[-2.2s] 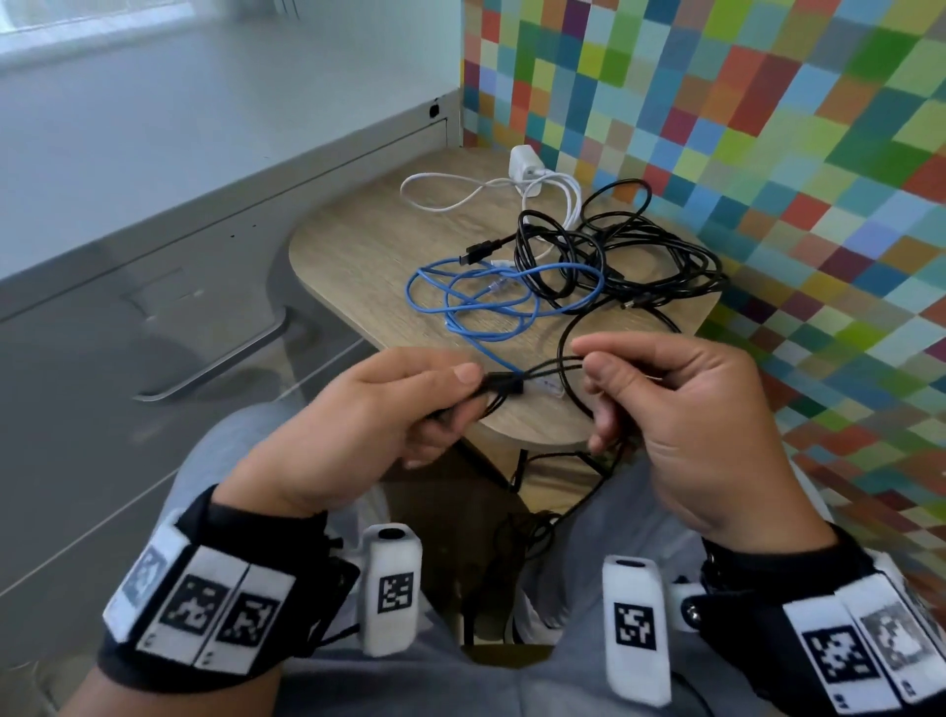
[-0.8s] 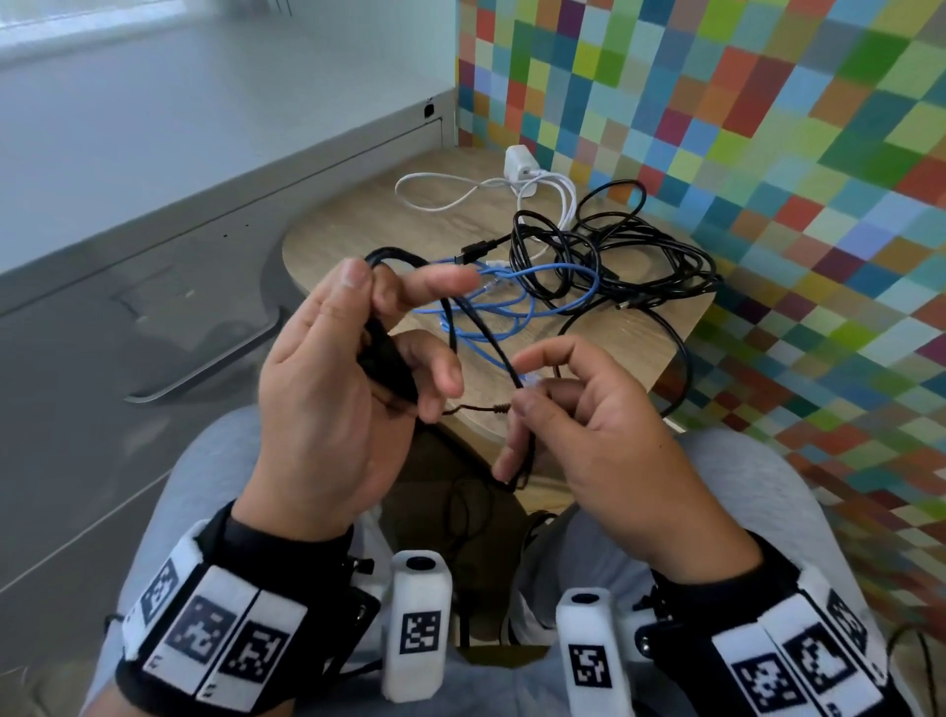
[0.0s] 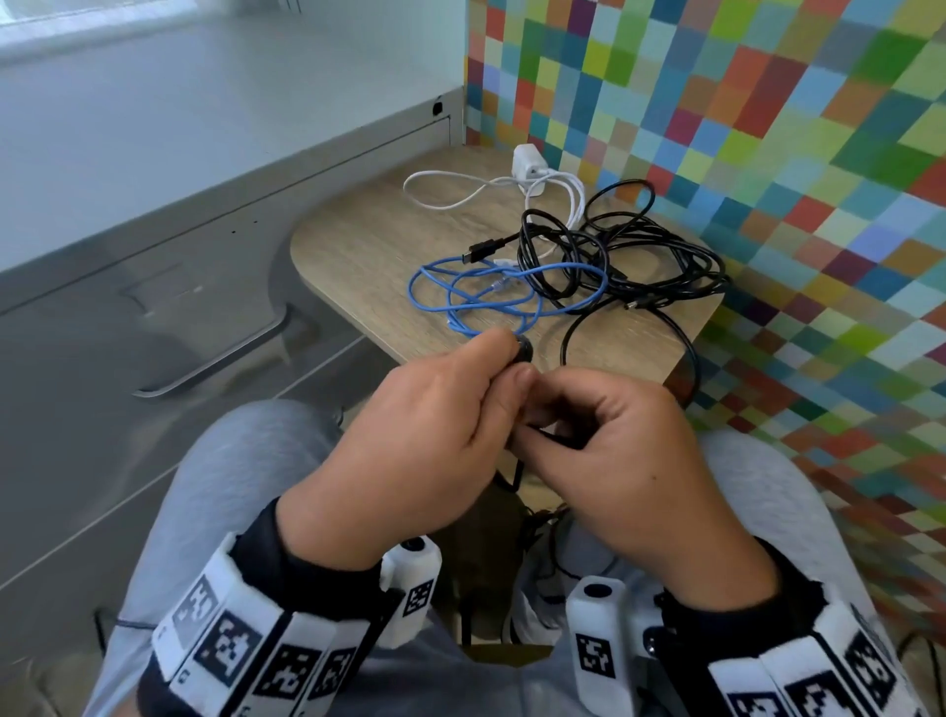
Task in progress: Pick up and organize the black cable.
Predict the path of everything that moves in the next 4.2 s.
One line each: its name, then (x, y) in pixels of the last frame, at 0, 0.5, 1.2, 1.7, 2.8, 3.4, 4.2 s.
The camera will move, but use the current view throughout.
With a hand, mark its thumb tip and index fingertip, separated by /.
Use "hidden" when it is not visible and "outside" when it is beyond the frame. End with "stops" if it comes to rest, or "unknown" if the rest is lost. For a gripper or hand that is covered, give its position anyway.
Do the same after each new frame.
thin black cable with inline control: (522, 352) (499, 377) (520, 337) (501, 348) (438, 350) (454, 348) (465, 351)
left hand: (529, 372)/(505, 401) (479, 355)/(456, 401) (530, 362)/(548, 352) (514, 360)/(483, 397) (401, 291)/(404, 342) (502, 345)/(481, 391) (498, 361)/(489, 399)
right hand: (500, 432)/(504, 429) (581, 363)/(578, 363) (491, 443)/(472, 445) (538, 410)/(542, 411) (559, 377)/(550, 345) (563, 371)/(546, 326) (564, 369)/(546, 342)

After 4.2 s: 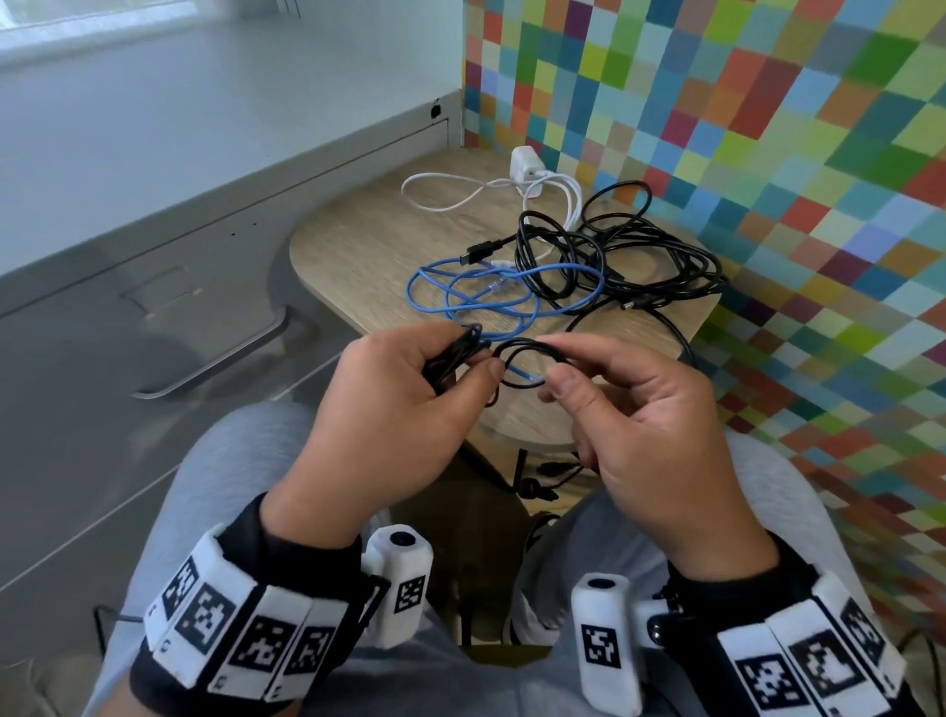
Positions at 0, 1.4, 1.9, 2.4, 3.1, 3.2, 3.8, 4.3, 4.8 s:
thin black cable with inline control: (461, 352) (444, 340) (440, 346) (455, 355) (429, 372) (432, 382) (412, 337) (459, 359) (421, 338)
left hand: (495, 361)/(485, 399) (493, 365)/(477, 369) (491, 341)/(462, 374) (520, 374)/(485, 374) (465, 311)/(463, 349) (469, 325)/(461, 356) (432, 367)/(462, 345) (481, 368)/(507, 366) (464, 333)/(454, 350)
right hand: (559, 369)/(541, 342) (549, 399)/(562, 409) (553, 421)/(567, 424) (565, 386)/(576, 397) (548, 404)/(560, 416) (549, 405)/(560, 417) (544, 400)/(533, 404) (538, 411)/(521, 415) (566, 368)/(549, 372)

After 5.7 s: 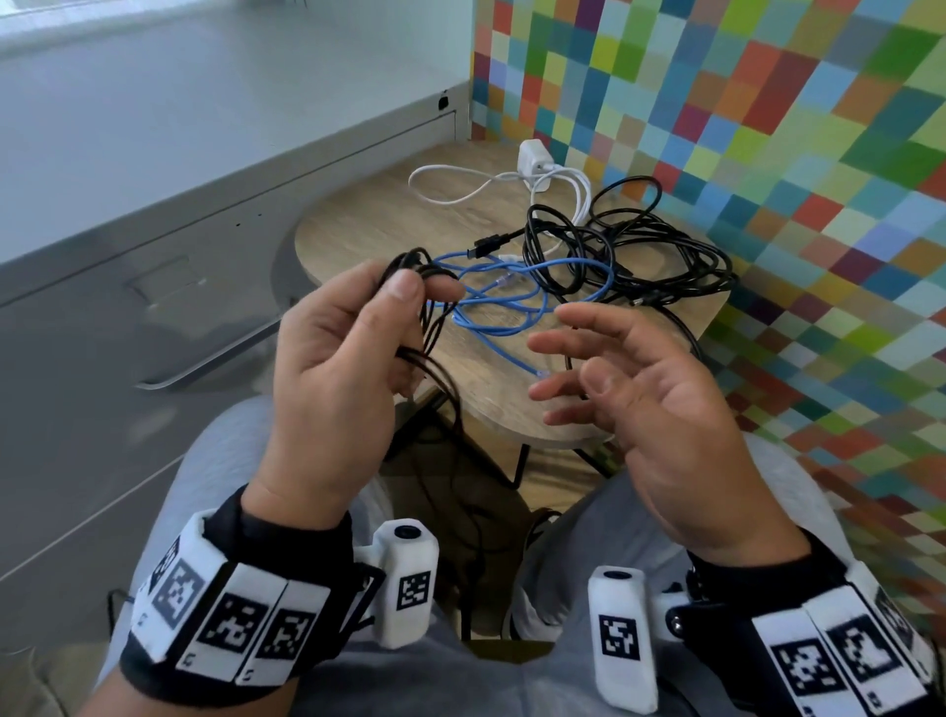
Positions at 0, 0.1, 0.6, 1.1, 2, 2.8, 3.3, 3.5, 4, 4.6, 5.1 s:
thin black cable with inline control: (426, 318) (438, 297) (478, 402) (399, 331) (515, 430) (529, 402) (517, 397) (512, 395) (520, 379) (512, 390) (517, 398)
left hand: (404, 279)/(457, 297) (452, 319)/(492, 306) (517, 426)/(489, 442) (376, 258)/(395, 293) (515, 392)/(505, 470) (489, 323)/(491, 383) (502, 323)/(483, 399) (503, 325)/(483, 398) (531, 317)/(519, 381) (510, 318)/(495, 378) (489, 302)/(480, 372)
right hand: (583, 358)/(560, 315) (558, 393)/(540, 339) (552, 403)/(545, 399) (563, 375)/(562, 365) (556, 429)/(543, 415) (565, 366)/(510, 358) (528, 377)/(510, 378) (523, 379)/(505, 380) (540, 371)/(540, 363) (530, 381)/(526, 352) (556, 364)/(528, 349)

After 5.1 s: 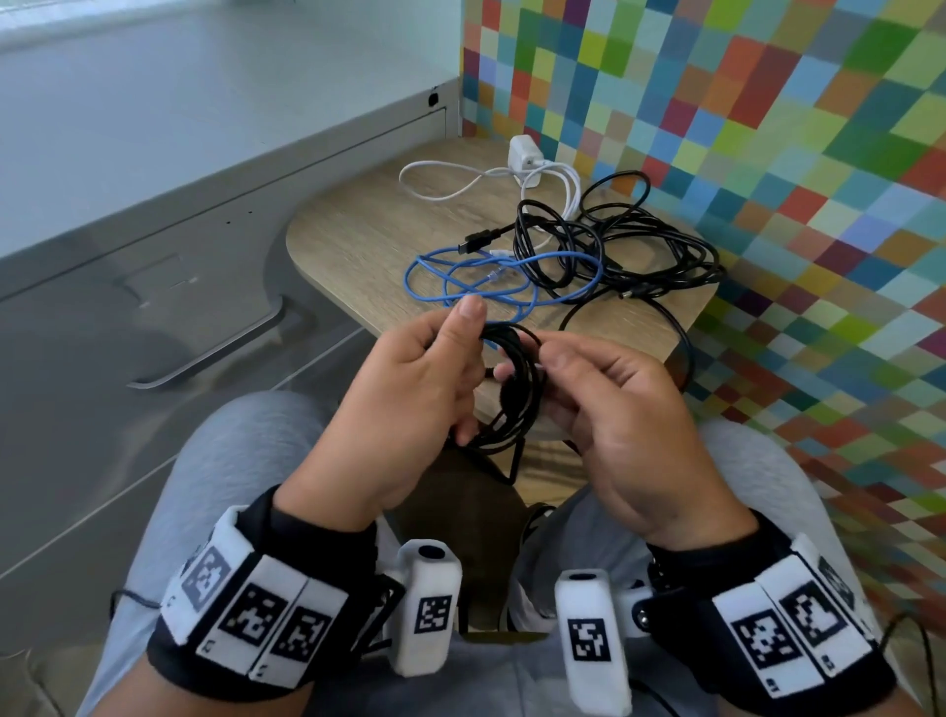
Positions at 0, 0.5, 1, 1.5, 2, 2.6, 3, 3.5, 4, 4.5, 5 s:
thin black cable with inline control: (507, 389) (503, 396) (478, 396) (513, 394) (501, 382) (501, 378) (504, 384) (506, 351) (493, 357) (496, 361) (509, 376)
left hand: (478, 294)/(471, 363) (479, 299)/(458, 368) (438, 289)/(422, 364) (471, 291)/(467, 361) (457, 280)/(455, 347) (478, 295)/(482, 357) (474, 302)/(491, 352) (470, 300)/(488, 365) (459, 294)/(468, 354) (459, 287)/(468, 351) (474, 299)/(486, 358)
right hand: (545, 355)/(518, 341) (529, 371)/(502, 341) (502, 390)/(473, 360) (517, 362)/(549, 369) (517, 368)/(489, 366) (504, 388)/(492, 363) (515, 385)/(553, 369) (492, 386)/(477, 400) (495, 405)/(490, 398) (506, 386)/(509, 382) (512, 391)/(551, 372)

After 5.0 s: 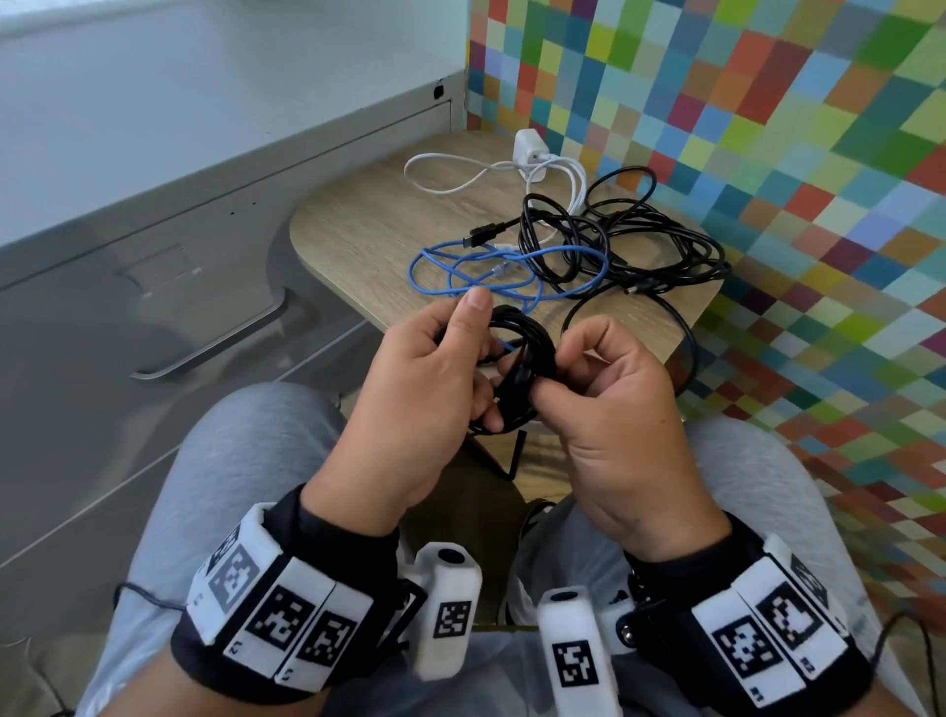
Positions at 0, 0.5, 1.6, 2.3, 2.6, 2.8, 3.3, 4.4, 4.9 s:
thin black cable with inline control: (514, 370) (506, 370) (512, 356) (489, 351) (473, 345) (471, 334) (487, 320) (483, 312) (512, 317)
left hand: (480, 292)/(492, 351) (472, 289)/(478, 353) (493, 295)/(497, 359) (445, 268)/(448, 340) (426, 260)/(433, 330) (393, 238)/(417, 311) (396, 233)/(429, 301) (393, 238)/(433, 303) (439, 261)/(459, 327)
right hand: (517, 384)/(557, 366) (511, 375)/(564, 361) (488, 389)/(492, 378) (571, 341)/(530, 342) (615, 328)/(565, 315) (572, 356)/(553, 333) (513, 367)/(514, 350) (534, 351)/(490, 348) (565, 338)/(547, 329)

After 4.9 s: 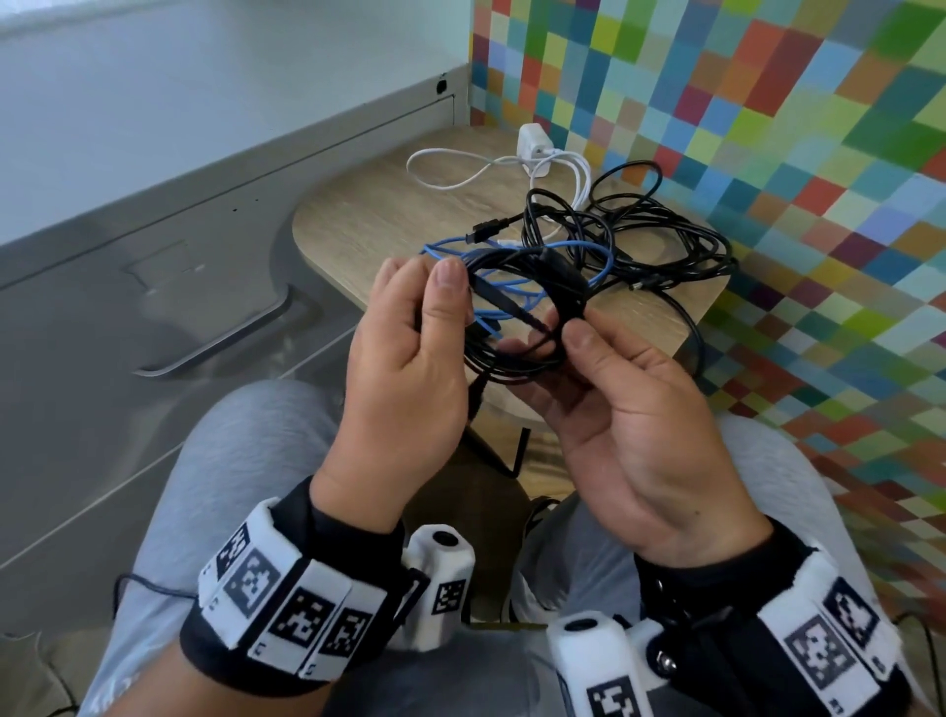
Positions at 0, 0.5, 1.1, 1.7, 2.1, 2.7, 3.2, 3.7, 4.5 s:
thin black cable with inline control: (514, 313) (528, 317) (525, 315) (525, 325) (526, 328) (507, 326) (517, 331) (515, 325) (512, 324)
left hand: (441, 256)/(461, 323) (481, 271)/(486, 326) (469, 259)/(496, 302) (472, 279)/(496, 322) (477, 286)/(512, 313) (441, 275)/(471, 321) (452, 278)/(481, 324) (441, 274)/(482, 316) (433, 268)/(469, 314)
right hand: (569, 335)/(550, 326) (597, 325)/(579, 317) (567, 329)/(554, 305) (557, 334)/(536, 305) (555, 333)/(523, 300) (518, 360)/(519, 313) (517, 359)/(533, 332) (547, 350)/(528, 322) (555, 330)/(542, 308)

